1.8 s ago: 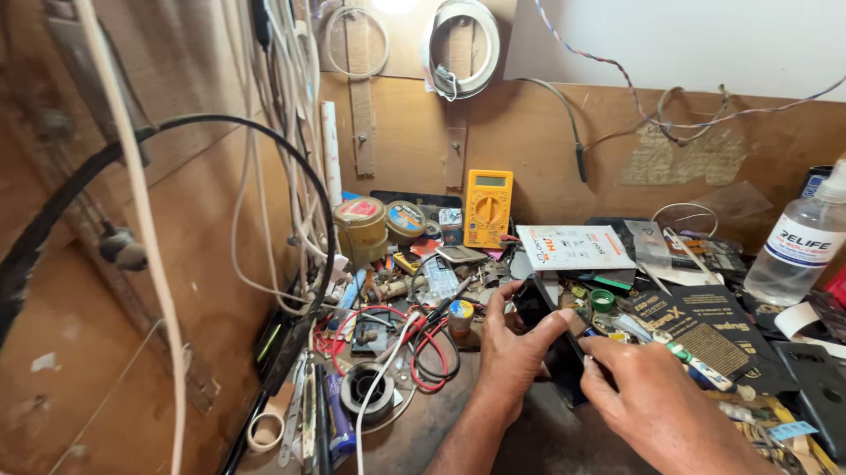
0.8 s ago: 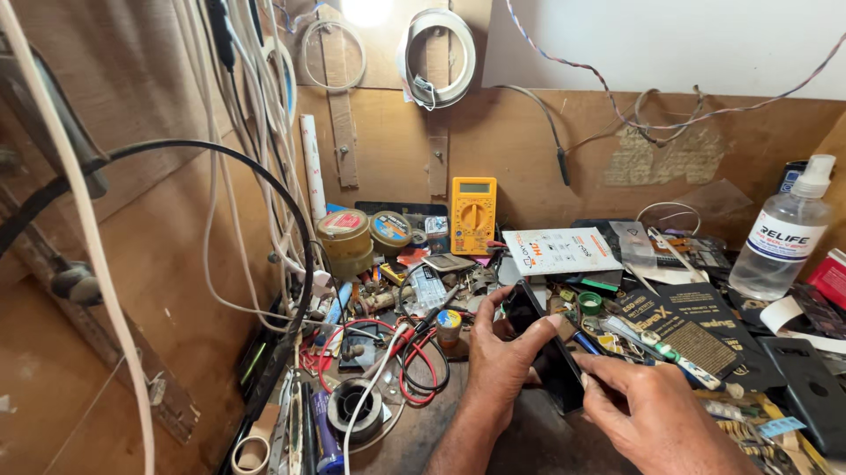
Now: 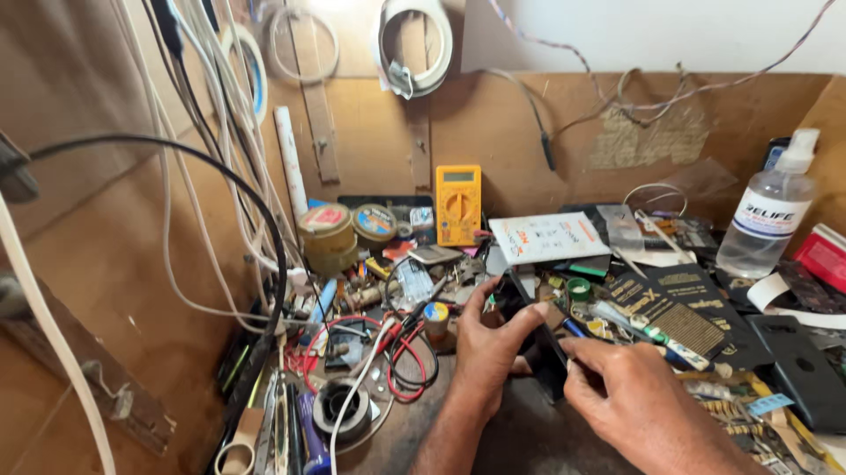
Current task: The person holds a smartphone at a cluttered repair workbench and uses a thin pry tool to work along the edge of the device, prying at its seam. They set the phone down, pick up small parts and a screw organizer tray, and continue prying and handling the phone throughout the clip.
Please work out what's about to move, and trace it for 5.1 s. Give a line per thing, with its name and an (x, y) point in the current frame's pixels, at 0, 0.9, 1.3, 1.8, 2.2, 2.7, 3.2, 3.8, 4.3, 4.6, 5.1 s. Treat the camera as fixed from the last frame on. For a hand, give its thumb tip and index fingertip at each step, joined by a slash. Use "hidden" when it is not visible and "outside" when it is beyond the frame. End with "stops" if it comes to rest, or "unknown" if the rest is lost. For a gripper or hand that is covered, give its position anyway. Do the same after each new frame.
black smartphone: (531, 335) (526, 332) (530, 331) (529, 336) (522, 323) (508, 312) (518, 313) (520, 304) (520, 304) (511, 301) (508, 298)
left hand: (538, 308)/(509, 278) (531, 308)/(501, 280) (534, 305)/(505, 275) (534, 308)/(505, 278) (548, 319)/(522, 304) (543, 306)/(505, 295) (551, 308)/(499, 288) (553, 296)/(503, 283) (553, 296)/(505, 288) (545, 291)/(506, 278) (536, 290)/(498, 281)
right hand: (561, 373)/(558, 344) (560, 374)/(553, 339) (566, 381)/(561, 340) (567, 384)/(560, 344) (567, 385)/(560, 350) (632, 396)/(623, 375) (626, 403)/(622, 393) (627, 398)/(624, 394) (625, 393)/(622, 386) (638, 391)/(634, 374) (677, 362)/(685, 356)

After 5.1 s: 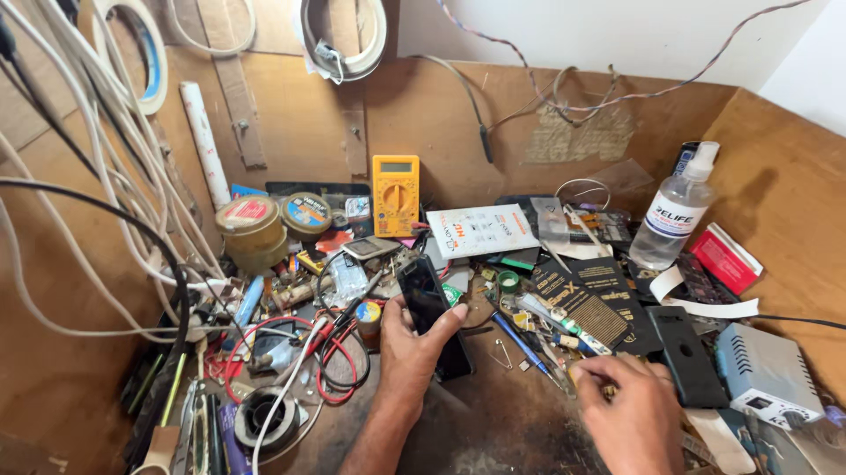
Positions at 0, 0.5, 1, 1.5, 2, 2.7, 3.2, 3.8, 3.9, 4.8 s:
left hand: (458, 310)/(427, 295) (463, 313)/(426, 294) (462, 312)/(423, 295) (457, 312)/(426, 298) (455, 314)/(425, 297) (454, 314)/(425, 296) (453, 312)/(422, 295) (438, 305)/(423, 299) (436, 303)/(424, 298) (458, 302)/(422, 287)
right hand: (578, 372)/(585, 366) (542, 356)/(560, 359) (553, 352)/(574, 359) (573, 356)/(586, 363) (544, 354)/(556, 362) (538, 357)/(552, 366) (563, 352)/(569, 344) (557, 353)/(543, 353) (543, 345)/(529, 353) (506, 341)/(503, 336)

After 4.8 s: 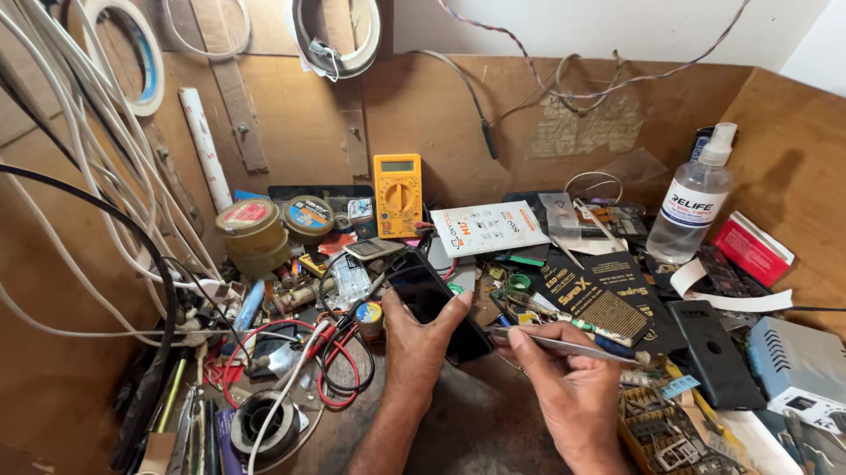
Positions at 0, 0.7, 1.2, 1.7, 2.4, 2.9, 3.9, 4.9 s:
thin metal pry tool: (566, 346) (548, 349) (505, 393) (550, 334) (553, 322) (565, 338) (526, 381) (547, 370)
left hand: (464, 298)/(427, 284) (466, 297)/(422, 289) (471, 297)/(412, 298) (466, 293)/(421, 293) (475, 294)/(407, 292) (470, 296)/(434, 289) (474, 300)/(424, 292) (487, 305)/(431, 283)
right hand: (517, 337)/(513, 332) (503, 336)/(505, 328) (483, 351)/(488, 339) (502, 323)/(501, 322) (501, 319)/(499, 321) (524, 326)/(513, 325) (500, 354)/(505, 346) (507, 348)/(512, 345)

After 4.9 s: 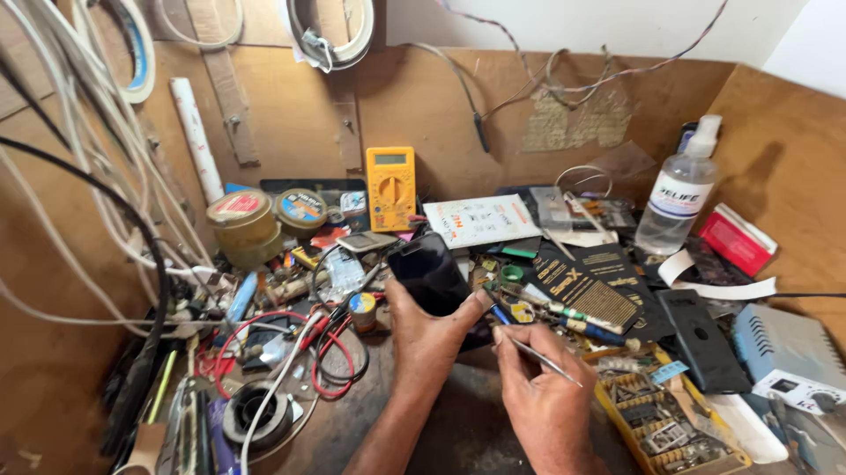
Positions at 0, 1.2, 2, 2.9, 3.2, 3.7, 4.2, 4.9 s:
black smartphone: (438, 288) (427, 286) (427, 293) (427, 294) (430, 293) (432, 292) (438, 297) (438, 308)
thin metal pry tool: (539, 358) (539, 330) (556, 341) (543, 365) (527, 372) (544, 350) (568, 338) (565, 338)
left hand: (481, 295)/(425, 274) (469, 295)/(407, 272) (457, 289)/(444, 277) (464, 294)/(419, 280) (471, 297)/(418, 279) (475, 295)/(414, 279) (463, 290)/(434, 271) (452, 287)/(402, 264)
right hand: (500, 337)/(505, 334) (491, 323)/(490, 325) (507, 328)/(503, 325) (495, 338)/(498, 334) (494, 342)/(499, 334) (499, 334)/(504, 334) (527, 319)/(519, 315) (522, 321)/(515, 319)

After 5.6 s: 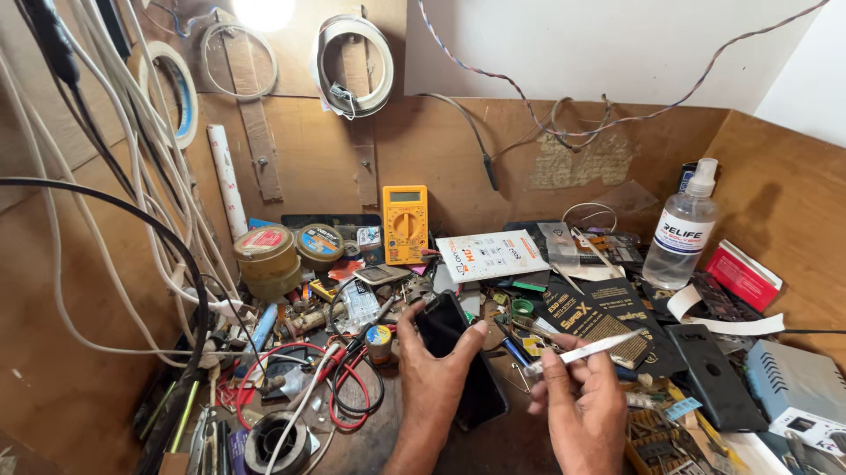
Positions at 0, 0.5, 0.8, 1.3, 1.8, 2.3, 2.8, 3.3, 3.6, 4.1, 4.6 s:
black smartphone: (459, 359) (491, 371) (497, 375) (492, 368) (492, 371) (491, 368) (483, 364) (466, 362) (468, 358) (453, 386) (453, 386)
thin metal pry tool: (584, 350) (587, 316) (574, 315) hidden hidden hidden hidden hidden hidden hidden hidden
flat white packet with orange print: (492, 255) (492, 255) (492, 255) (487, 253) (502, 231) (494, 241) (493, 256) stops
white charging cable: (297, 409) (297, 409) (297, 409) (297, 409) (297, 409) (297, 409) (297, 409) (297, 409) (297, 409) (297, 409) (332, 410)
black solder wire spool: (278, 445) (278, 445) (278, 445) (278, 445) (278, 445) (278, 445) (278, 445) (278, 445) (278, 445) (288, 426) (299, 408)
purple-handled tool: (242, 474) (242, 474) (242, 474) (242, 474) (242, 474) (242, 474) (242, 474) (242, 474) (242, 474) (240, 461) (238, 448)
small blue tool: hidden hidden hidden hidden hidden hidden (506, 347) (515, 354) (520, 359) (529, 366) (539, 377)
left hand: (482, 324)/(418, 297) (520, 365)/(460, 315) (528, 374)/(462, 317) (515, 367)/(462, 317) (514, 367)/(467, 323) (515, 366)/(467, 319) (508, 351)/(444, 308) (482, 362)/(423, 321) (489, 346)/(432, 318) outside/(278, 433) outside/(313, 439)
right hand: (548, 357)/(555, 342) (579, 350)/(591, 366) (572, 321)/(593, 309) (506, 297)/(517, 290) (533, 271)/(541, 269) (522, 282)/(528, 278) (509, 333)/(516, 323) (499, 346)/(508, 335) (501, 343)/(507, 332) (503, 340)/(512, 340) (511, 341)/(518, 339)

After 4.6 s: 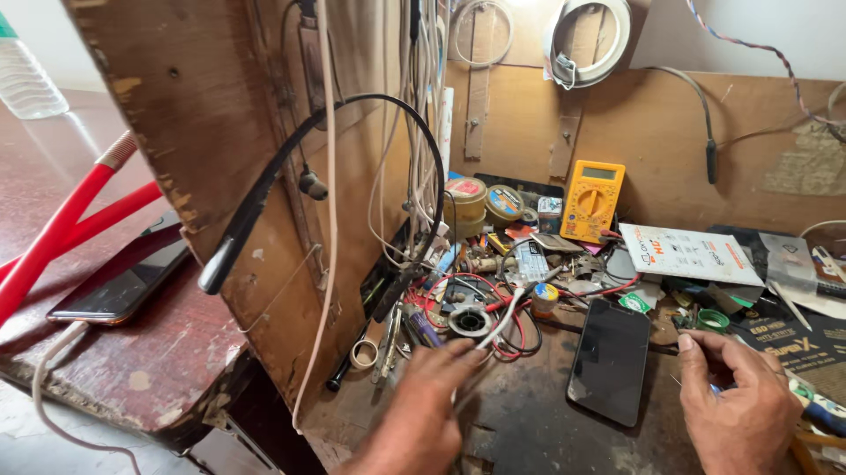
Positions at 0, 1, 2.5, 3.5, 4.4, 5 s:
white charging cable: (492, 336) (471, 365) (471, 365) (471, 365) (504, 341) (483, 361)
purple-handled tool: (426, 330) (436, 347) hidden hidden (389, 348) (389, 348)
left hand: (440, 402)/(474, 351) (433, 378)/(425, 333) (450, 336)/(460, 295) (461, 313)/(472, 257) (490, 363)/(501, 321) (651, 385)/(599, 292)
right hand: (688, 341)/(698, 342) (680, 338)/(692, 342) (684, 339)/(694, 336) (686, 338)/(697, 335) (694, 337)/(703, 336) (783, 345)/(824, 337)

